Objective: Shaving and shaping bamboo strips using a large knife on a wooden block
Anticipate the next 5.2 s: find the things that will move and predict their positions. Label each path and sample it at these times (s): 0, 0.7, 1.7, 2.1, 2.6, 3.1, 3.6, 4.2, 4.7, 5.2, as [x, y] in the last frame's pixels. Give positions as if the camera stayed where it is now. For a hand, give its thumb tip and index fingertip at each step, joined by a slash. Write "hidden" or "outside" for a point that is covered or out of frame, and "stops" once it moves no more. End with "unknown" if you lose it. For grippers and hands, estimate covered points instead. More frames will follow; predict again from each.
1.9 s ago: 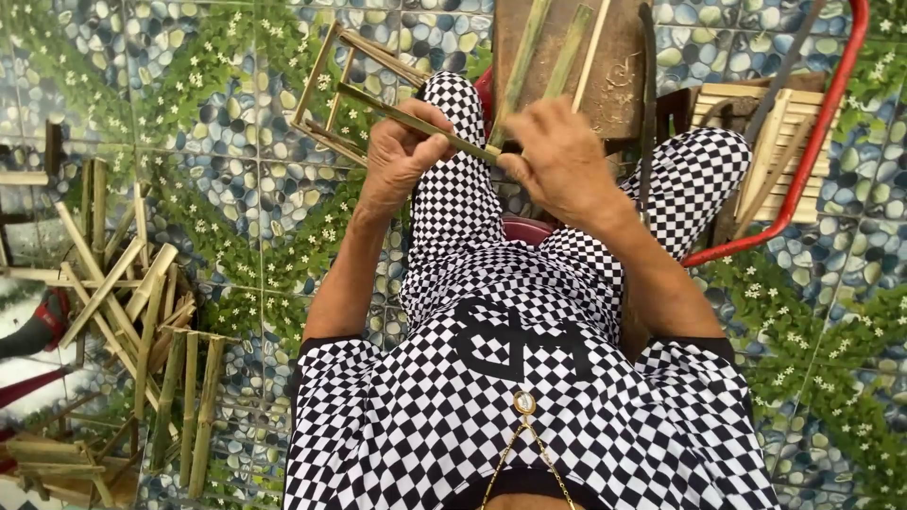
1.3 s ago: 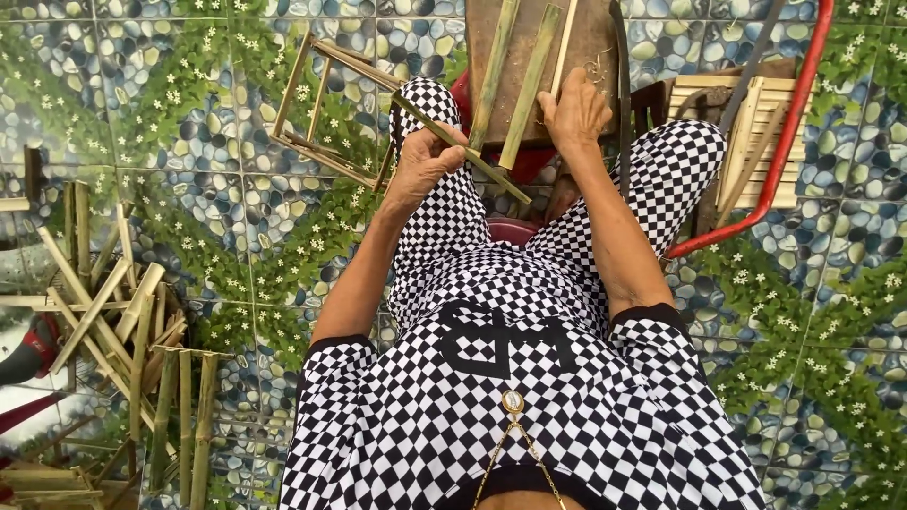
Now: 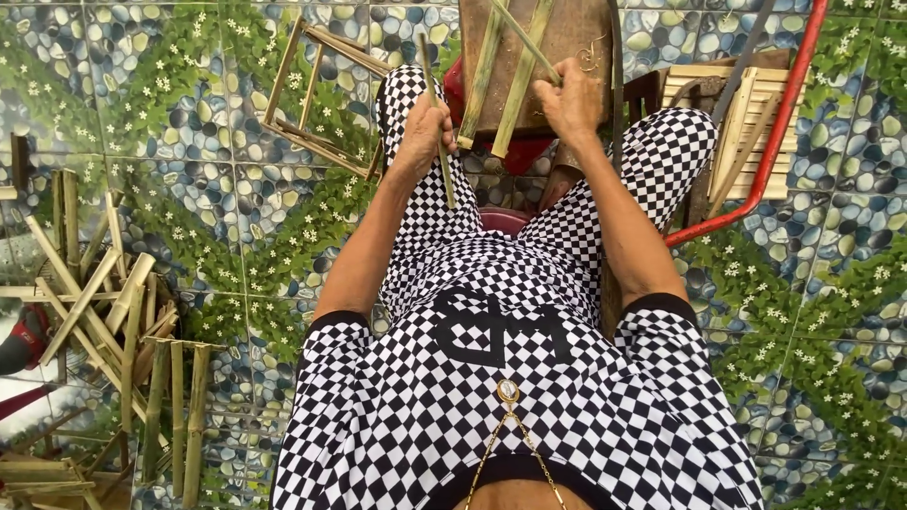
thin green bamboo strip: [437, 120] [461, 84] [473, 84] [498, 73] [513, 56] [513, 71] [497, 90] [517, 77] [521, 59] [523, 60]
thin bamboo strip with pale underside: [522, 34] [535, 20] [500, 39] [519, 38] [535, 21] stops
large hooked knife: [616, 149] [616, 149] [616, 149] [616, 149] [627, 159] [636, 173] [644, 178] [668, 170] [689, 165] [673, 167]
wide green bamboo slat: [483, 65] [487, 62] [508, 45] stops
wide green bamboo slat: [523, 75] [559, 53] [578, 69] stops
left hand: [443, 111]/[445, 108] [475, 98]/[465, 102] [499, 54]/[496, 48] [506, 35]/[512, 28] [515, 19]/[523, 25] [515, 33]/[524, 37] [486, 46]/[499, 55] [501, 63]/[499, 67] [511, 43]/[509, 59] [501, 52]/[509, 62]
right hand: [547, 82]/[552, 80] [555, 71]/[571, 72] [559, 88]/[553, 96] [595, 139]/[632, 108] [614, 149]/[618, 153] [632, 147]/[628, 147] [634, 146]/[626, 148] [627, 143]/[624, 126] [663, 136]/[651, 120] [657, 131]/[646, 118]

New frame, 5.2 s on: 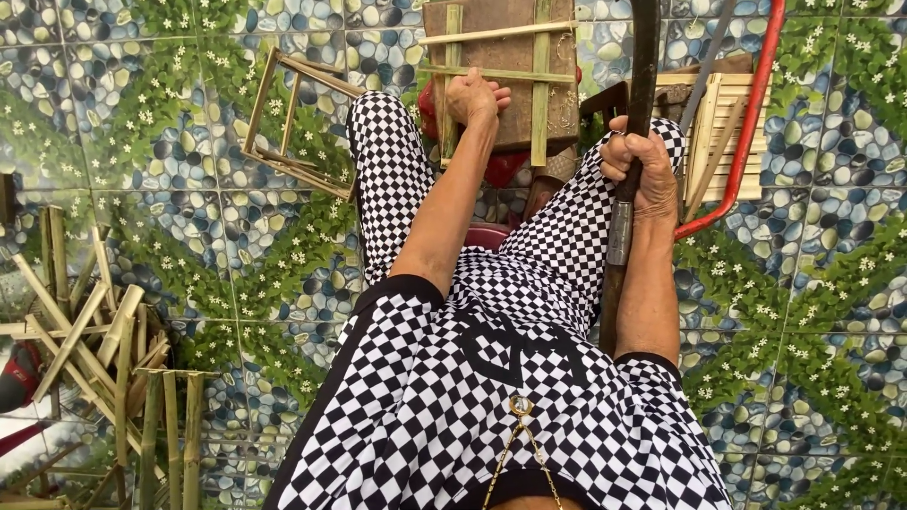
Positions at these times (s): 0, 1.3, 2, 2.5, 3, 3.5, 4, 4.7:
left hand: [473, 68]/[481, 76] [475, 39]/[500, 19] [498, 37]/[513, 24] [497, 65]/[509, 67] [510, 70]/[515, 70] [505, 62]/[514, 63] [514, 71]/[516, 53] [535, 70]/[527, 23]

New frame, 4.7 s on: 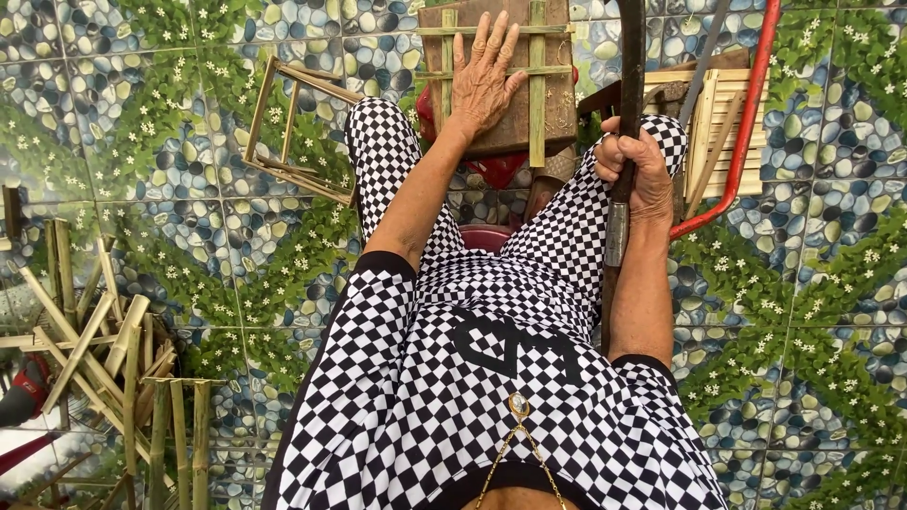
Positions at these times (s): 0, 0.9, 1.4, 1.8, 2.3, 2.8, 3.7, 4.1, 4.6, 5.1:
left hand: [527, 70]/[517, 25] [518, 76]/[511, 36] [395, 124]/[380, 104] [400, 128]/[379, 100] stops
right hand: [619, 141]/[607, 127] [637, 125]/[610, 128] [656, 112]/[607, 124] [649, 110]/[602, 123] stops

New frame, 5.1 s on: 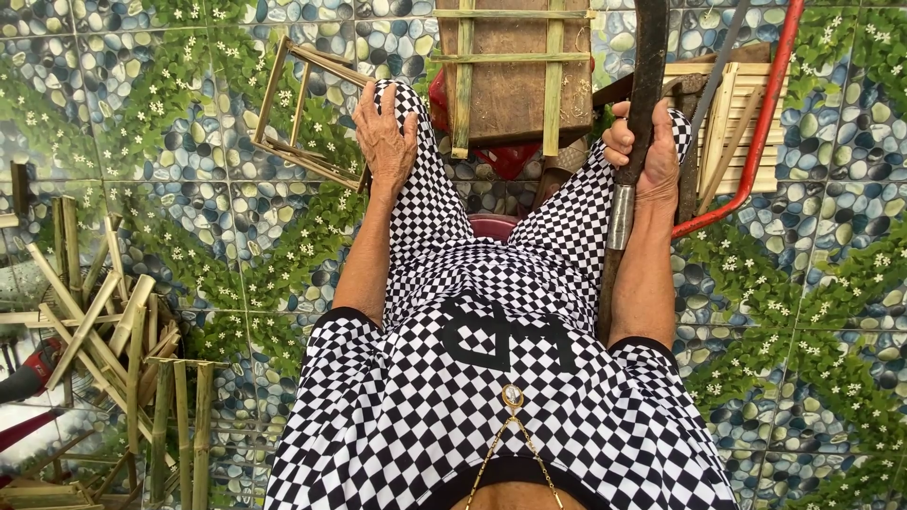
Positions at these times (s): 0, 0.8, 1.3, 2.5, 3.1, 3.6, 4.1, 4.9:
large hooked knife: [632, 162] [625, 164] [615, 170] [637, 169] stops
left hand: [410, 115]/[393, 85] [478, 133]/[465, 96] [534, 100]/[525, 51] [523, 101]/[525, 53] [537, 91]/[528, 46] [525, 96]/[522, 46] [513, 91]/[514, 49] [500, 61]/[518, 46]
right hand: [664, 100]/[616, 110] [652, 107]/[605, 115] [637, 117]/[599, 119] [676, 119]/[626, 117] stops

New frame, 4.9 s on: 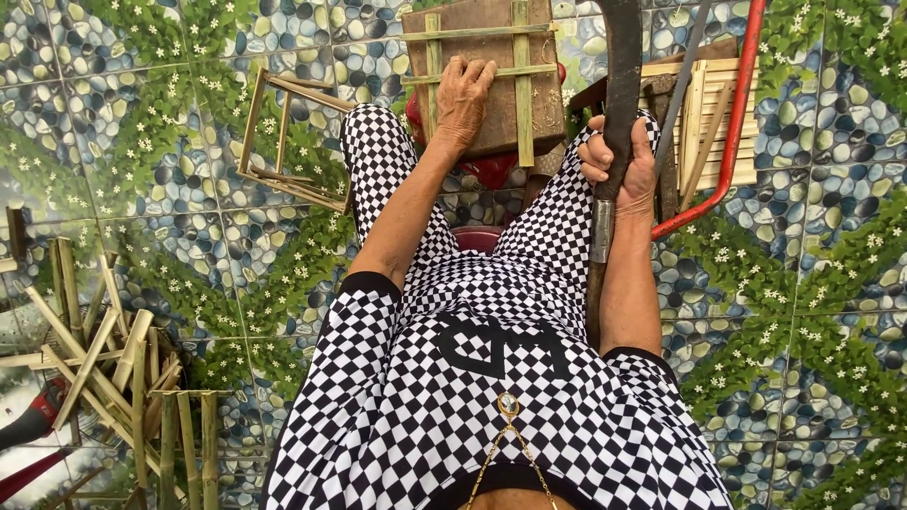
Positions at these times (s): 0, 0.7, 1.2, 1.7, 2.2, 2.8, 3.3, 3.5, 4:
thin bamboo strip with pale underside: [480, 33] [480, 33] [480, 33] [480, 33] [480, 33] [479, 34] [489, 36] [492, 35] [502, 34]
left hand: [474, 76]/[489, 61] [478, 72]/[489, 65] [479, 72]/[489, 67] [474, 58]/[486, 55] [489, 73]/[496, 60] [476, 36]/[484, 23] [486, 37]/[497, 25] [491, 36]/[499, 24] [501, 35]/[512, 23]

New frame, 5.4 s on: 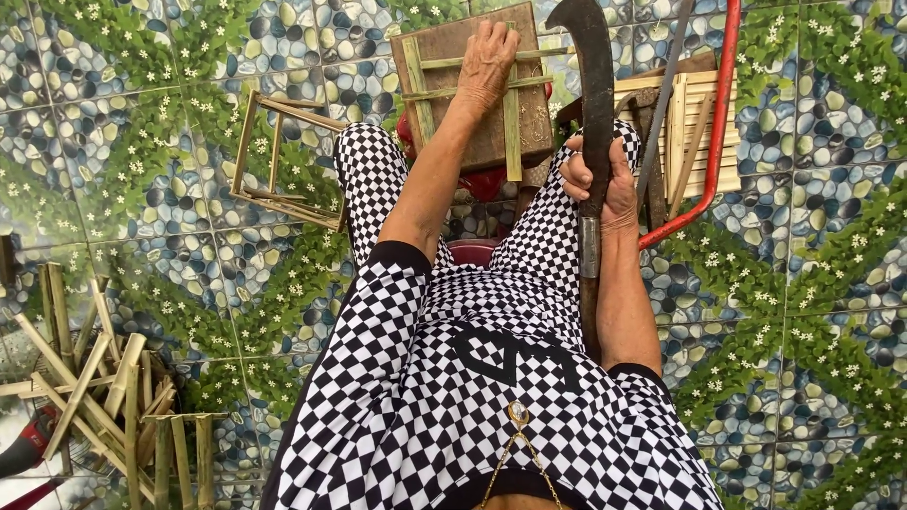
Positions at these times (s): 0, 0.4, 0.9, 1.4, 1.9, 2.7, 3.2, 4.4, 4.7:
thin bamboo strip with pale underside: [495, 58] [497, 56] [471, 75] [483, 91] [495, 92] [501, 79] [501, 77] [485, 42] [486, 44]
wide green bamboo slat: [510, 102] [510, 102] [510, 102] [510, 102] [519, 92] [532, 83] stops
left hand: [487, 59]/[510, 40] [490, 50]/[509, 39] [469, 76]/[478, 75] [500, 126]/[500, 80] [514, 143]/[528, 70] [527, 136]/[540, 60] [527, 129]/[543, 59] [487, 44]/[512, 24] [488, 47]/[516, 27]

